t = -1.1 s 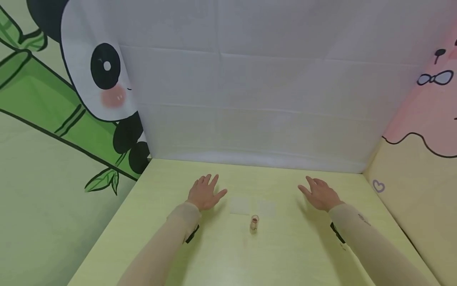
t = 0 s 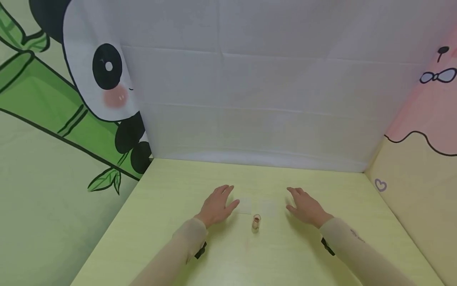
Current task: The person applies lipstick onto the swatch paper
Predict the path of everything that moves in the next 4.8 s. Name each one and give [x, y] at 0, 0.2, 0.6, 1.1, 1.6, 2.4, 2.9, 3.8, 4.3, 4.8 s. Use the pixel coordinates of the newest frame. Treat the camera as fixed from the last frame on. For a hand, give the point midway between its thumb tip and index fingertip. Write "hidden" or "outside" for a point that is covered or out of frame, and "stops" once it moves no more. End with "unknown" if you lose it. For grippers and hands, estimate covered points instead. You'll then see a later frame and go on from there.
red lipstick in rose-gold tube: [256, 225] [256, 225] [256, 225] [256, 225] [258, 220] [261, 220] [261, 220] [262, 220] [264, 218] [265, 217]
clear lipstick cap: [256, 220] [256, 220] [256, 220] [256, 220] [256, 220] [260, 215] [259, 215] [259, 207] [252, 207] [248, 211]
left hand: [230, 193] [231, 195] [237, 201] [247, 209] [256, 214] [257, 218] [256, 218] [255, 205] [250, 206] [246, 209]
right hand: [281, 197] [275, 202] [263, 215] [255, 220] [251, 222] [251, 223] [251, 223] [253, 222] [256, 222] [257, 221]

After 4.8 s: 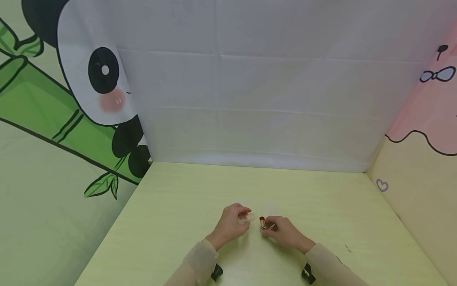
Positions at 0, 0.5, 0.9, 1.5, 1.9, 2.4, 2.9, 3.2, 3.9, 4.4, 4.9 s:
left hand: [244, 216] [245, 220] [243, 224] [246, 222] [250, 217] [254, 219] stops

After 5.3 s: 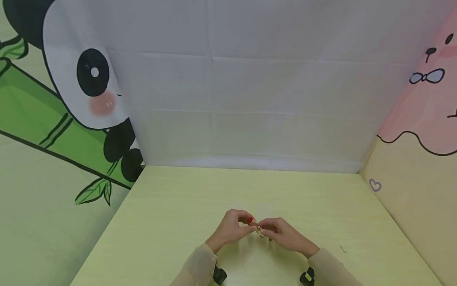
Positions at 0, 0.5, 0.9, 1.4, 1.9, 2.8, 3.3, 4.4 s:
red lipstick in rose-gold tube: [258, 227] [258, 227] [259, 227] [271, 212] [275, 211] stops
left hand: [250, 225] [251, 224] [252, 224] [248, 208] [249, 207] [251, 210] stops
right hand: [250, 228] [251, 228] [252, 228] [266, 216] [270, 213] [271, 211] [272, 209] [269, 207]

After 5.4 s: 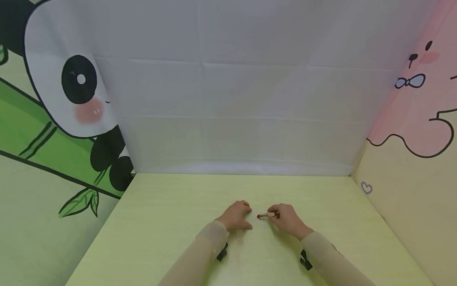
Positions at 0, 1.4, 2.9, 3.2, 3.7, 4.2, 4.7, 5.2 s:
red lipstick in rose-gold tube: [268, 214] [268, 214] [263, 216] [260, 216] [251, 212] [245, 212] [241, 213] [239, 213]
left hand: [246, 218] [245, 219] [237, 217] [231, 216] [224, 218] stops
right hand: [261, 214] [261, 213] [256, 215] [253, 215] [245, 213] [238, 212] [234, 212] [232, 212]

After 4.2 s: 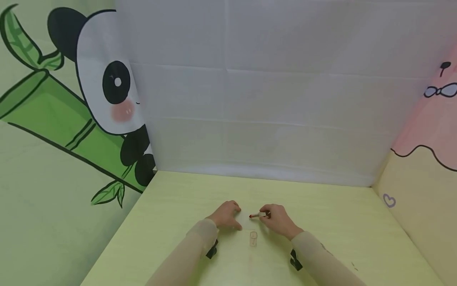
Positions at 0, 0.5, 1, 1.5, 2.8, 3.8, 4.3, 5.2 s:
left hand: [235, 219] [236, 219] [236, 219] [236, 219] [236, 219] [237, 214] [238, 213] [244, 216]

